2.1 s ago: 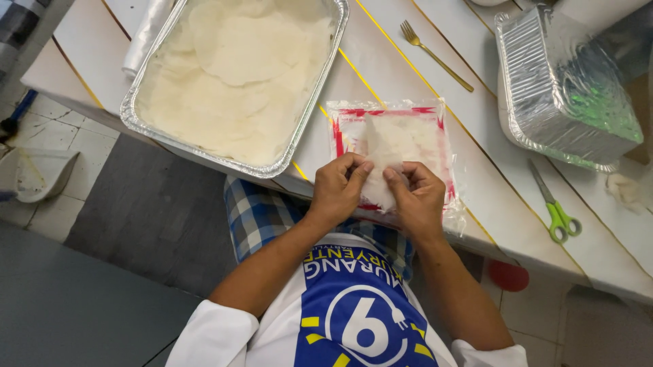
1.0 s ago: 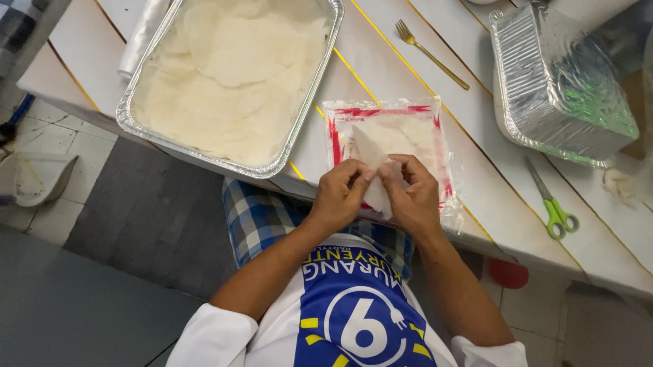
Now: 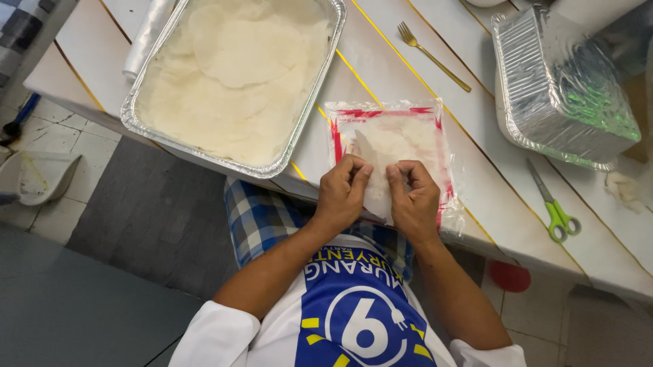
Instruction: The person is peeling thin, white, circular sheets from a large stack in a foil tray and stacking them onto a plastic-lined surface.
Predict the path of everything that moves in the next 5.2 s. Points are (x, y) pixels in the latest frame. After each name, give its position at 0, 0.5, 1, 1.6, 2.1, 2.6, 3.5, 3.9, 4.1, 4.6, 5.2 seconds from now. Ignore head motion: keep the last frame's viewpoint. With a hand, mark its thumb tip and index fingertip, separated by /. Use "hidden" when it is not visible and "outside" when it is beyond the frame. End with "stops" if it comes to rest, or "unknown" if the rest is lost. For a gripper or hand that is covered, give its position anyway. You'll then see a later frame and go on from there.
left hand: (367, 164)/(367, 175) (368, 167)/(365, 176) (364, 169)/(360, 176) (370, 172)/(363, 177) (367, 170)/(362, 177) (365, 170)/(360, 181) (370, 181)/(360, 173) (363, 183)/(356, 170) (362, 184)/(353, 170) (385, 176)/(384, 146) (362, 171)/(347, 160)
right hand: (392, 165)/(390, 172) (379, 169)/(382, 161) (380, 168)/(375, 169) (384, 169)/(377, 172) (389, 167)/(383, 173) (380, 171)/(380, 181) (376, 173)/(376, 179) (378, 179)/(382, 183) (375, 180)/(382, 181) (399, 183)/(390, 179) (388, 191)/(390, 186)

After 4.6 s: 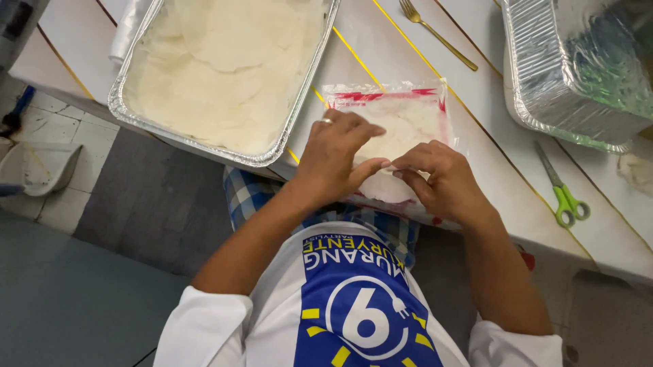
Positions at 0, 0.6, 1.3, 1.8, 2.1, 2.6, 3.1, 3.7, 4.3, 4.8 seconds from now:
left hand: (385, 163)/(383, 131) (361, 158)/(345, 147) (371, 151)/(370, 149) (379, 153)/(376, 155) (377, 152)/(373, 157) (371, 156)/(370, 163) (378, 173)/(369, 160) (376, 167)/(369, 169) (370, 162)/(365, 169) (364, 160)/(361, 168)
right hand: (400, 170)/(390, 166) (388, 178)/(390, 172) (384, 157)/(387, 162) (392, 155)/(394, 164) (395, 157)/(395, 165) (394, 149)/(390, 155) (386, 159)/(389, 157) (389, 160)/(386, 163) (392, 161)/(388, 167) (376, 166)/(378, 167)

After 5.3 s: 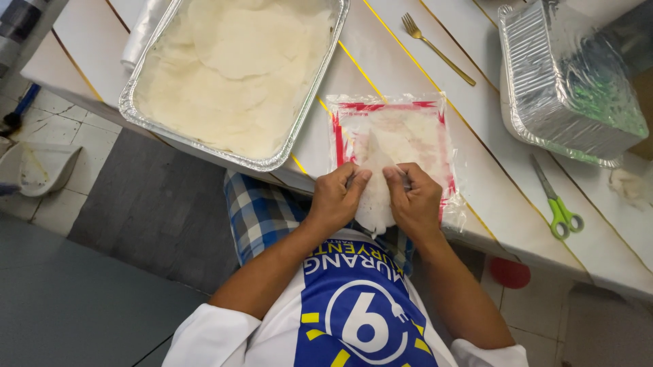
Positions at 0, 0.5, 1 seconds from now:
left hand: (364, 170)/(362, 186) (361, 169)/(360, 185) (376, 171)/(371, 176)
right hand: (388, 166)/(387, 174) (379, 176)/(380, 181) (385, 174)/(387, 180)

